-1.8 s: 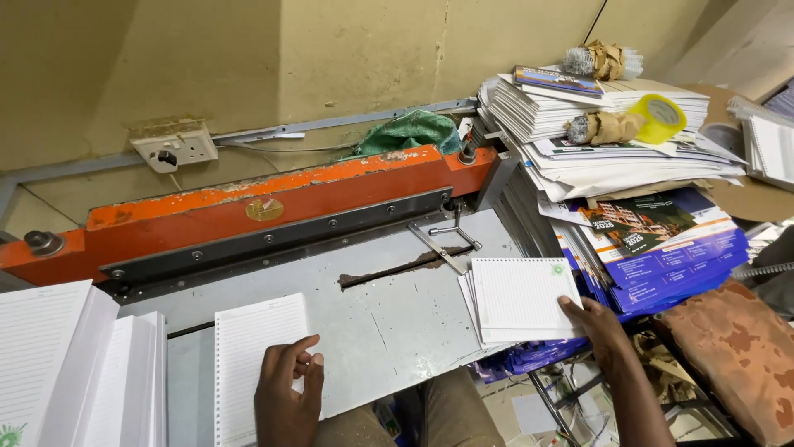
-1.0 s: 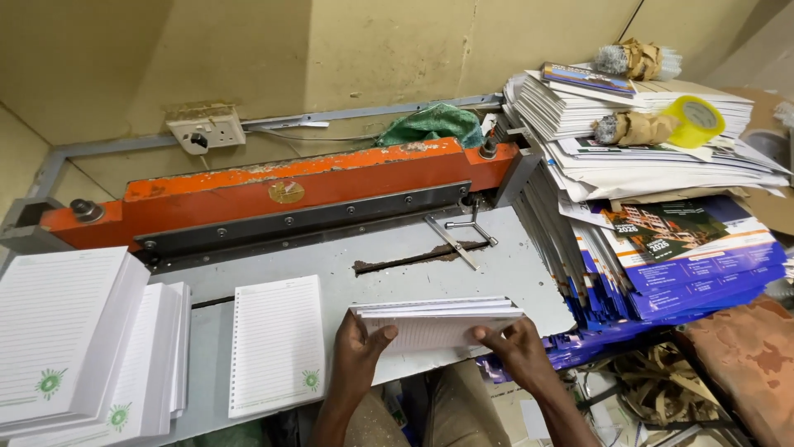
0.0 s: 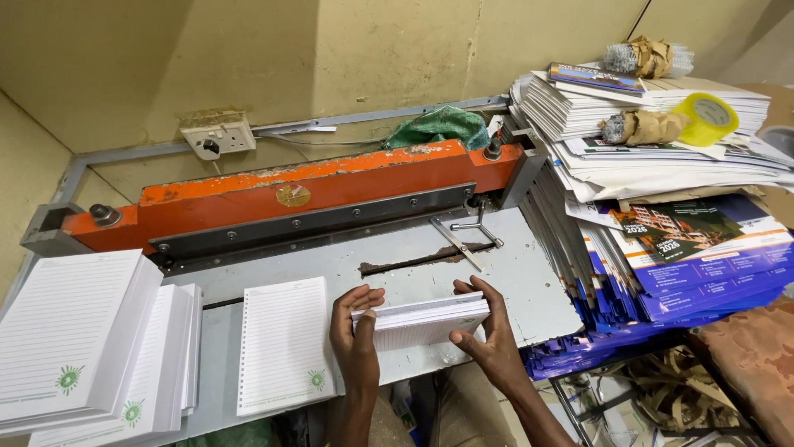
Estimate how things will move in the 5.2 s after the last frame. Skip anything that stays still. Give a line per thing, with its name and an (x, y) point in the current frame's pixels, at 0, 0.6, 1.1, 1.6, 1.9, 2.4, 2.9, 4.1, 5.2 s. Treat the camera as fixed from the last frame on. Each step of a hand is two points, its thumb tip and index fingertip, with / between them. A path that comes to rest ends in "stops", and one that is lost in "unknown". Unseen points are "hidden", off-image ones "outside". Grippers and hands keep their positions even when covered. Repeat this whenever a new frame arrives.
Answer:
stack of hole-punched lined sheets: (422, 320) (422, 322) (422, 324) (423, 325) (419, 328) (443, 348) (453, 353) (434, 337) (277, 341)
stack of hole-punched lined sheets: (287, 344) (287, 344) (287, 344) (287, 344) (287, 344) (287, 344) (287, 344) (287, 344) (277, 406)
left hand: (372, 309)/(369, 288) (388, 309)/(369, 286) (384, 313)/(368, 291) (382, 328)/(365, 287) (389, 320)/(371, 306) (396, 351)/(401, 332) (397, 353)/(411, 335) (397, 333)/(367, 318) (248, 342)/(243, 319)
right hand: (453, 334)/(471, 277) (458, 319)/(469, 281) (461, 302)/(465, 289) (464, 335)/(472, 280) (441, 331)/(462, 308) (455, 324)/(460, 309) (468, 335)/(473, 297) (473, 344)/(479, 329) (314, 352)/(315, 359)

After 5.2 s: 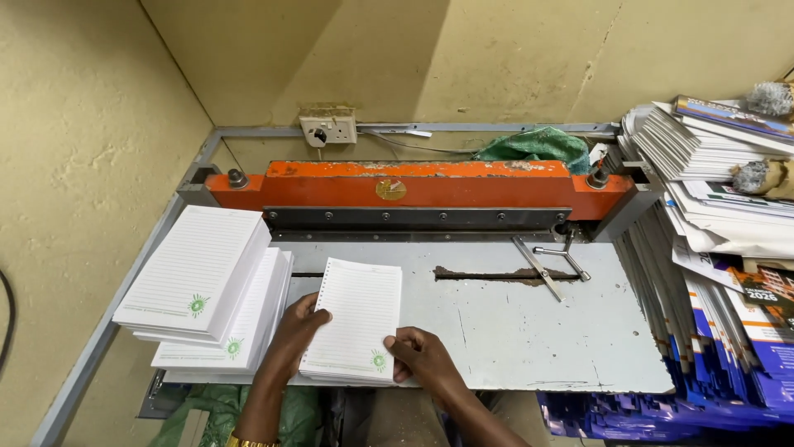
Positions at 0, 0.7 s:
stack of hole-punched lined sheets: (346, 376) (356, 330)
left hand: (331, 312)/(327, 291) (327, 414)/(334, 401)
right hand: (387, 336)/(384, 343) (395, 269)/(393, 275)

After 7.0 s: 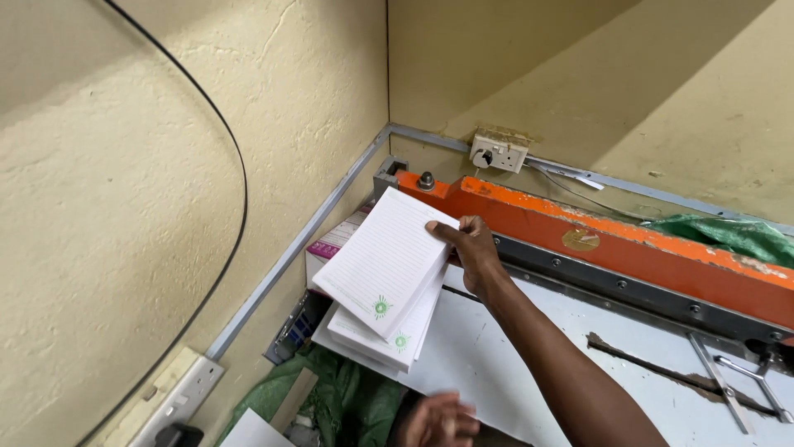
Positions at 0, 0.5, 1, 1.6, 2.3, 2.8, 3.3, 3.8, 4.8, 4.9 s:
thick stack of unpunched lined sheets: (386, 261) (559, 400) outside outside (591, 416) (585, 402) (495, 320) stops
left hand: (437, 411)/(455, 397) (545, 427)/(504, 383) outside/(514, 429) outside (567, 428)/(543, 349) (562, 413)/(535, 359) (492, 362)/(496, 348) (482, 350)/(490, 347) (578, 415)/(580, 402) (589, 422)/(590, 410)
right hand: (430, 226)/(460, 227) outside/(616, 443) outside outside outside/(642, 394) (604, 443)/(597, 431) (519, 326)/(536, 330) (590, 325)/(586, 345) outside outside

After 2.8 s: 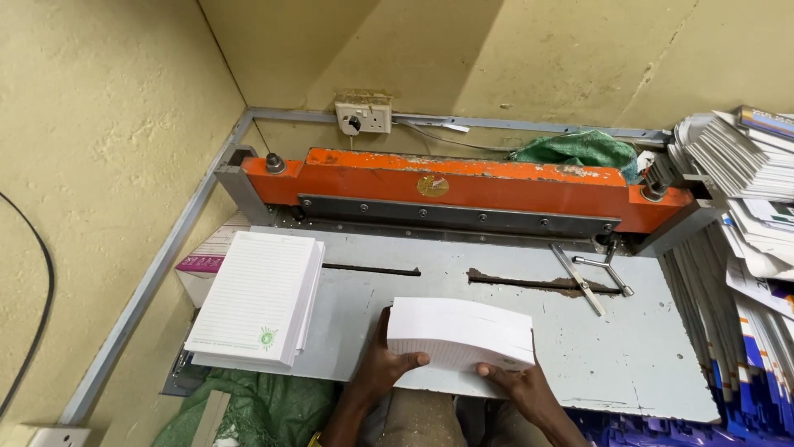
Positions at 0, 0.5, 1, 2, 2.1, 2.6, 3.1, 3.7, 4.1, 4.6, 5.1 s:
thick stack of unpunched lined sheets: (460, 335) (368, 284) stops
thin batch of lined sheets: hidden hidden hidden (491, 355) (492, 360) (509, 303) (507, 264) (507, 256) stops
left hand: (429, 355)/(409, 311) (364, 327)/(364, 313) (360, 317)/(365, 312) (439, 353)/(448, 339) (449, 355)/(456, 343) (472, 289)/(466, 286) (460, 271)/(449, 261) (461, 261)/(455, 252) stops
right hand: (479, 367)/(479, 356) (385, 285)/(415, 281) (443, 265)/(449, 284) (534, 369)/(531, 353) (525, 373)/(521, 361) (561, 337)/(548, 333) (551, 285)/(552, 280) (550, 275)/(554, 273) stops

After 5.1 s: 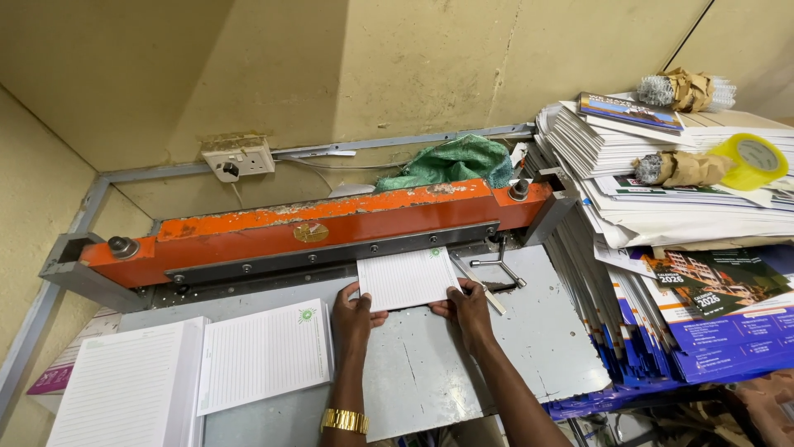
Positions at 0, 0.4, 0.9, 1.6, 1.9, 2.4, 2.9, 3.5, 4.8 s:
thin batch of lined sheets: (408, 278) (408, 280) (408, 313) (450, 361) (449, 363) (450, 363) (449, 363) (450, 363) (540, 362)
left hand: (364, 296)/(357, 287) (363, 299)/(355, 288) (395, 354)/(378, 319) (406, 446)/outside (414, 436)/outside (416, 437)/outside (419, 440)/outside (420, 443)/outside (284, 388)/(286, 384)
right hand: (451, 290)/(457, 284) (451, 293)/(461, 286) (448, 340)/(434, 319) (476, 386)/(474, 403) (474, 391)/(471, 409) (474, 390)/(470, 408) (475, 390)/(470, 407) (473, 391)/(470, 405) (450, 432)/(437, 415)

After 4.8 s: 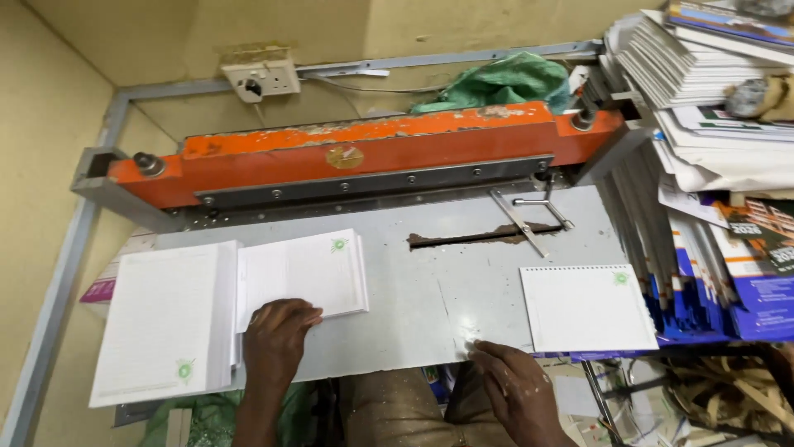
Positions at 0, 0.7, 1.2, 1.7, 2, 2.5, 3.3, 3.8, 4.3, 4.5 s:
thick stack of unpunched lined sheets: (301, 279) (295, 276) (318, 284) (320, 295) (328, 323) (350, 362) (342, 332) (343, 312) (351, 332) (360, 320)
left hand: (318, 317)/(319, 313) (300, 334)/(302, 327) (264, 325)/(273, 307) (316, 378)/(313, 336) (299, 393)/(307, 359) (312, 441)/(318, 398) (307, 384)/(288, 307) (313, 346)/(284, 308) (327, 371)/(292, 308) (328, 358)/(300, 318)
right hand: (484, 370)/(472, 353) (339, 230)/(342, 219) (377, 276)/(365, 275) (354, 230)/(347, 230) (390, 299)/(388, 285) (408, 405)/(416, 306) (374, 364)/(375, 273) (369, 334)/(385, 277) (373, 363)/(386, 275) (383, 345)/(390, 315)

